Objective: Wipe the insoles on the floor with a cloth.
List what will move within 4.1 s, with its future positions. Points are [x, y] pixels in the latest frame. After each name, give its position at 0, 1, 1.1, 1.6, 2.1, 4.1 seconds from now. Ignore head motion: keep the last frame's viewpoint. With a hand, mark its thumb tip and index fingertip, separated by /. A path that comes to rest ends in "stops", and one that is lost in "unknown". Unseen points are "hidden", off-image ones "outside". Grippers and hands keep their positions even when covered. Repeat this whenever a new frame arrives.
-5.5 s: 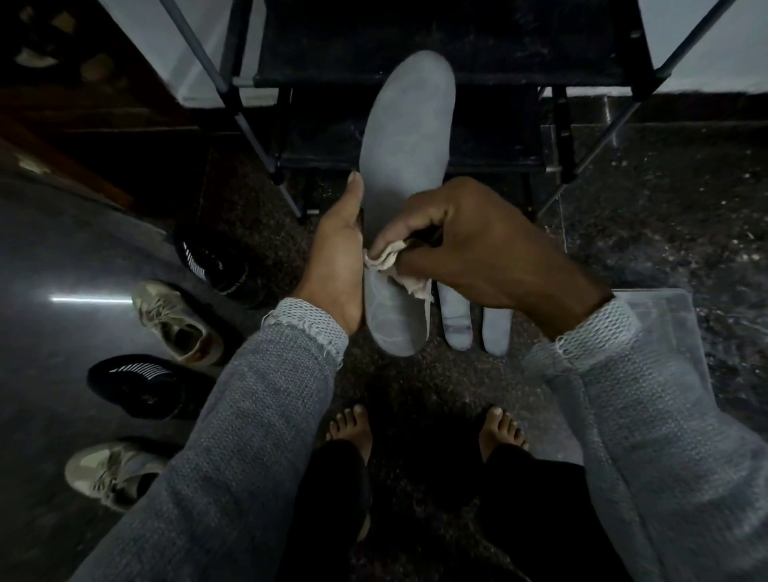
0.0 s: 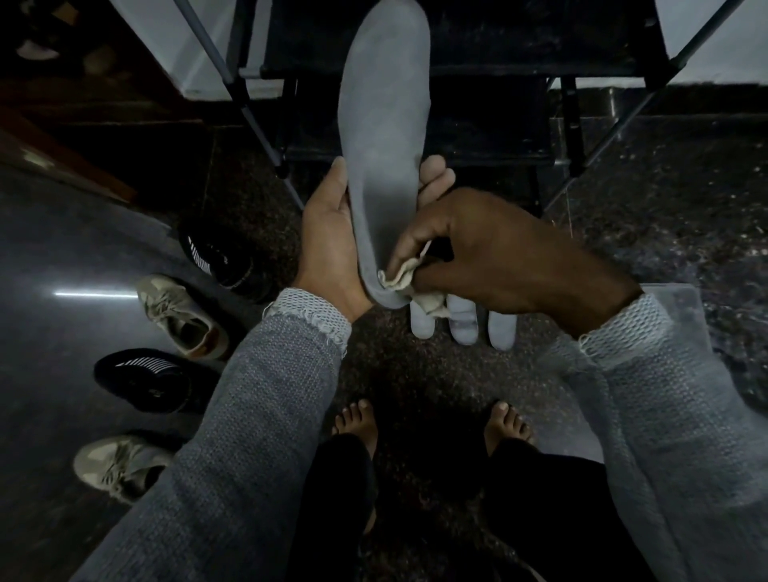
small cream cloth: [406, 280] [387, 243] [387, 267] [385, 270] [388, 253] [436, 216]
left hand: [343, 379]/[337, 367] [363, 412]/[359, 394] [365, 412]/[360, 395] [361, 412]/[356, 394] [362, 409]/[357, 392] [358, 167]/[418, 180]
right hand: [406, 277]/[388, 279] [383, 238]/[367, 236] [391, 262]/[366, 262] [389, 262]/[364, 267] [388, 243]/[366, 243] [429, 209]/[424, 202]

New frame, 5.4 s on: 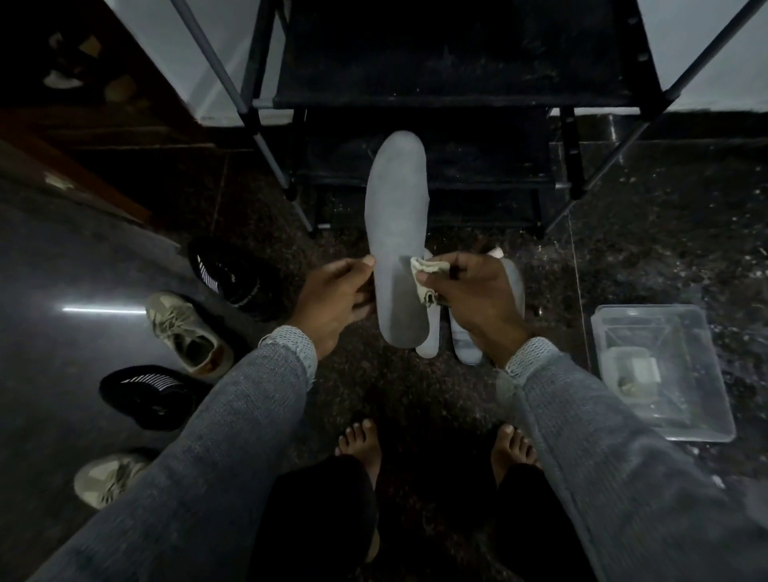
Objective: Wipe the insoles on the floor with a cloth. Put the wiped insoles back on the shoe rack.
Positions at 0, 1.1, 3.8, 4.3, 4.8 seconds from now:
light grey insole: [398, 240] [370, 288] [364, 296] stops
small cream cloth: [426, 276] [391, 323] [445, 296] [602, 309] [669, 369]
left hand: [374, 259]/[385, 266] [366, 316]/[371, 322] [409, 302]/[393, 306] [572, 326]/[547, 306] [653, 373]/[644, 350]
right hand: [418, 269]/[419, 269] [392, 321]/[390, 318] [443, 292]/[445, 294] [603, 306]/[602, 304] [672, 368]/[669, 370]

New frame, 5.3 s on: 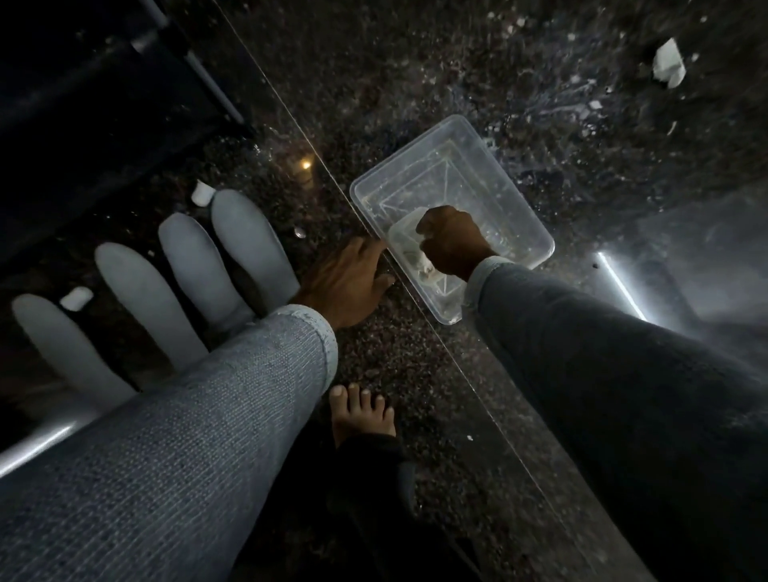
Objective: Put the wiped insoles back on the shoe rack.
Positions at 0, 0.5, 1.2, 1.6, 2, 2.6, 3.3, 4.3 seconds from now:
creased grey insole with blunt toe: [204, 274] [204, 274] [207, 286] [211, 283] [209, 283] [197, 297] outside outside
dark grey insole: [256, 250] [256, 250] [256, 250] [257, 260] [256, 262] [245, 269] [18, 208] outside
left hand: [392, 272]/[383, 241] [276, 270]/[280, 278] [221, 322]/[217, 333] [211, 325]/[212, 329] [217, 324]/[224, 331] [201, 339]/[204, 326] outside outside
right hand: [429, 244]/[419, 232] [384, 235]/[381, 229] [289, 279]/[305, 263] [293, 272]/[308, 265] [285, 274]/[299, 268] [292, 279]/[286, 286] [142, 221]/[129, 233] outside

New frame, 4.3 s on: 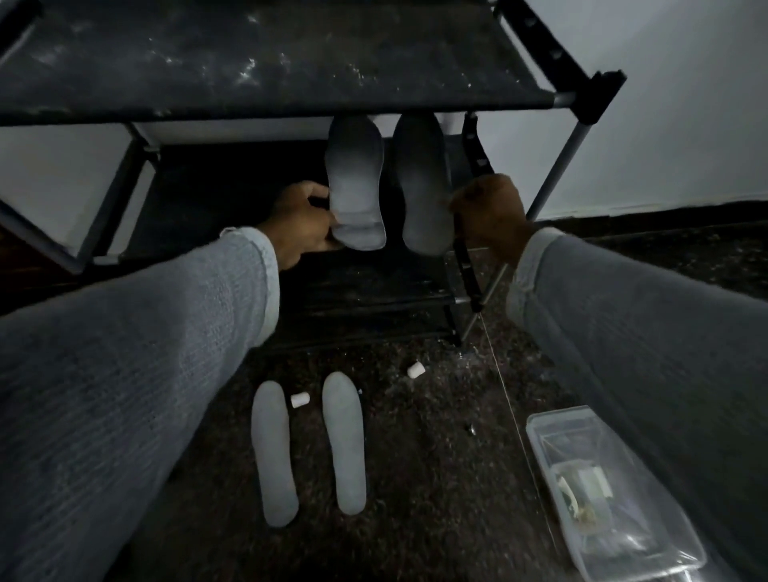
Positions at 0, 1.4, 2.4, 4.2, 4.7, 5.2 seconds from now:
light grey insole: [274, 452] [274, 452] [274, 452] hidden [195, 406] [191, 254]
light grey insole: [346, 443] [346, 443] [346, 443] [346, 438] [312, 389] [295, 253]
left hand: [352, 219]/[338, 198] [376, 235]/[371, 228] [333, 306]/[309, 277] unknown
right hand: [452, 202]/[451, 213] [429, 234]/[435, 232] [412, 282]/[425, 271] [365, 470]/[358, 468] [350, 434]/[337, 433] [325, 300]/[325, 301]

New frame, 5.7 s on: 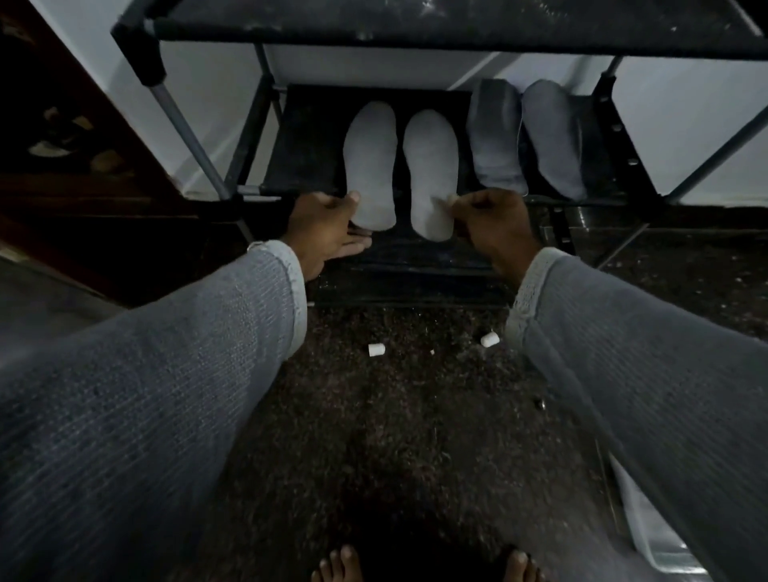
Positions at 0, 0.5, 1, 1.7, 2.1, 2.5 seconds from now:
light grey insole: [371, 167] [369, 165] [379, 151] [383, 142] stops
light grey insole: [432, 175] [430, 167] [434, 150] [437, 141] stops
left hand: [358, 190]/[360, 208] [364, 237]/[367, 207] [365, 206]/[375, 202] [372, 194]/[376, 184] [367, 186]/[366, 185] [377, 189]/[376, 188]
right hand: [443, 197]/[452, 215] [423, 247]/[420, 223] [427, 212]/[425, 203] [431, 195]/[427, 184] [435, 193]/[436, 191] [436, 194]/[435, 190]

